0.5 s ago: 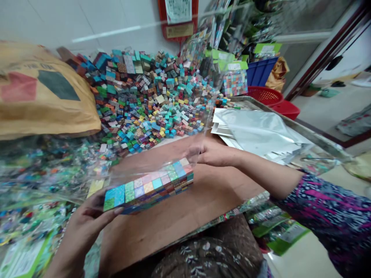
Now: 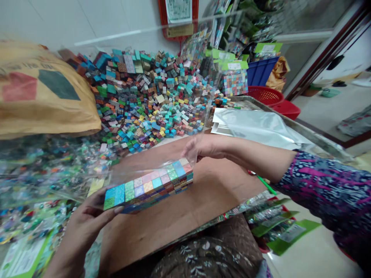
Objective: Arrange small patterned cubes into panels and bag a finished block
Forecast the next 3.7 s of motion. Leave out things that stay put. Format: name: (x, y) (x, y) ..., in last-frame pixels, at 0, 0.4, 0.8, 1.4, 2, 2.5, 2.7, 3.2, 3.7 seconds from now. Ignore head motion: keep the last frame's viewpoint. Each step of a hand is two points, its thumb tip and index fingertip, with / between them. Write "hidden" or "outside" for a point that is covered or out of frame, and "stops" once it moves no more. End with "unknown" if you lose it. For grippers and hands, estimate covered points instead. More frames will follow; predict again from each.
multicolored block of patterned cubes: (150, 188) (150, 188) (150, 188) (150, 188) (150, 187) (149, 187) (150, 187) (150, 187) (158, 186)
clear plastic bag: (133, 116) (133, 114) (133, 112) (132, 112) (132, 123) (144, 116) (151, 125) (162, 157) (155, 157)
left hand: (125, 204)/(119, 188) (123, 203)/(119, 187) (124, 203)/(120, 186) (126, 203)/(119, 187) (125, 204)/(120, 189) (127, 203)/(121, 190) (127, 203)/(121, 191) (131, 206)/(123, 194) (127, 213)/(125, 197)
right hand: (189, 163)/(184, 161) (190, 162)/(183, 160) (182, 159)/(183, 156) (185, 164)/(183, 161) (183, 166)/(181, 162) (185, 167)/(191, 166) stops

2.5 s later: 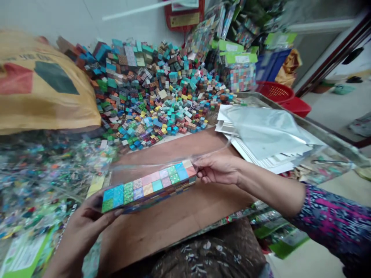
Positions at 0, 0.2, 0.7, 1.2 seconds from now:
multicolored block of patterned cubes: (150, 188) (150, 188) (151, 189) (159, 187)
clear plastic bag: (145, 112) (153, 123) (164, 156) (156, 157)
left hand: (126, 205)/(121, 190) (126, 205)/(120, 190) (130, 208)/(123, 194) (126, 215)/(124, 197)

